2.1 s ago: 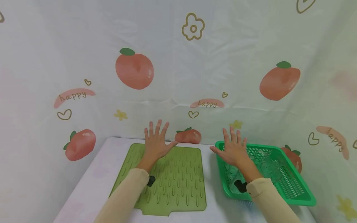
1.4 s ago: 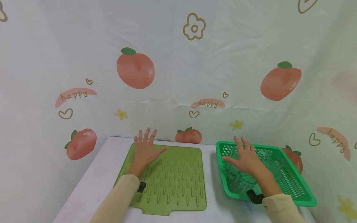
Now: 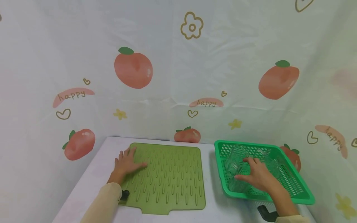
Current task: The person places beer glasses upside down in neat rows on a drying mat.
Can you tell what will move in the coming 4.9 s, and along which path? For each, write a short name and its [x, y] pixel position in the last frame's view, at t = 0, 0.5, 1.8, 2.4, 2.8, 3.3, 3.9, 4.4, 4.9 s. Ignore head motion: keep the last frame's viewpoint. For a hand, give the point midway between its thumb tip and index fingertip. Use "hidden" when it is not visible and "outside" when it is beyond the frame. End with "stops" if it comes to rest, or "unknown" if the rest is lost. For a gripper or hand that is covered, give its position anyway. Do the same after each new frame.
clear glass beer mug: [241, 181] [241, 179] [241, 172] [227, 161] [212, 155] [201, 152] [187, 150] [177, 152] [168, 153]
left hand: [138, 156] [138, 161] [135, 164] stops
right hand: [239, 170] [237, 172] [238, 162] [228, 150] [221, 145] [213, 145] [201, 146] [189, 150] [180, 151]

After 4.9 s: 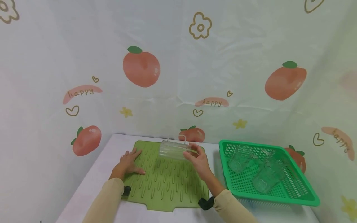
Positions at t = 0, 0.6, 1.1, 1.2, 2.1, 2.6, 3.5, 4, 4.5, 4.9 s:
clear glass beer mug: [175, 151] [165, 151] [159, 149] [159, 149] [153, 149] [151, 149] [151, 151] [150, 150] stops
right hand: [185, 150] [174, 149] [168, 147] [167, 146] [162, 146] [161, 146] [161, 148] [152, 153] [148, 153] [150, 151]

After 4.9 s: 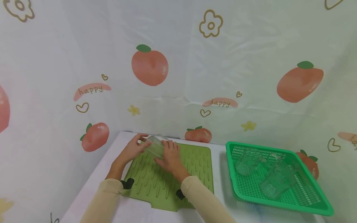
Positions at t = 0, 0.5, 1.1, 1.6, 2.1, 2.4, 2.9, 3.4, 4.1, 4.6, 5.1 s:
clear glass beer mug: [156, 147] [161, 144] [163, 143] [158, 143] [154, 142] [152, 142] stops
left hand: [147, 139] [140, 145] [141, 160] stops
right hand: [157, 150] [161, 148] [160, 147] [155, 146] [150, 144] [149, 144] [150, 144] [151, 145] [158, 150] [167, 148] [176, 146]

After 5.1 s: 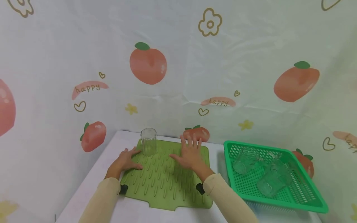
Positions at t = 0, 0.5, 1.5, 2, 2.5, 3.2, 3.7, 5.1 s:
clear glass beer mug: [245, 161] [245, 161] [245, 161] [245, 161] [245, 161] [245, 160] [245, 159] [235, 142]
right hand: [174, 145] [186, 139] [220, 137] [236, 144] [240, 148] [242, 152] [243, 153] [238, 137]

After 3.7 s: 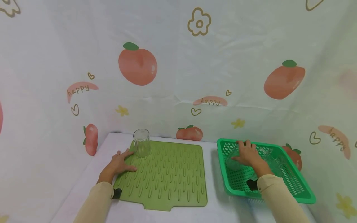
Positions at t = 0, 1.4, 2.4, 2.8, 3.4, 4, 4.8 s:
clear glass beer mug: [236, 158] [226, 142] [204, 143] [193, 146] [183, 149] [178, 152] [174, 153]
right hand: [235, 151] [230, 136] [213, 140] [202, 143] [189, 146] [185, 148] [182, 149]

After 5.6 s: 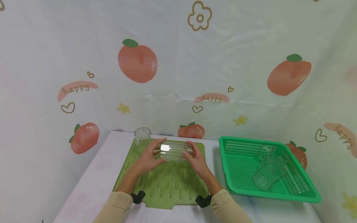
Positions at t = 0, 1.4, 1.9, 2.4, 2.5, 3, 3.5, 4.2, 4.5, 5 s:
clear glass beer mug: [175, 151] [171, 154] [178, 147] [187, 141] [188, 141] [190, 142] [188, 142] [184, 143] stops
left hand: [165, 151] [167, 154] [150, 141] [136, 142] [134, 142] [132, 152] [133, 156] [133, 157] unknown
right hand: [183, 148] [172, 156] [177, 149] [183, 142] [185, 141] [187, 142] [185, 142] [182, 145] [182, 146] [183, 143]

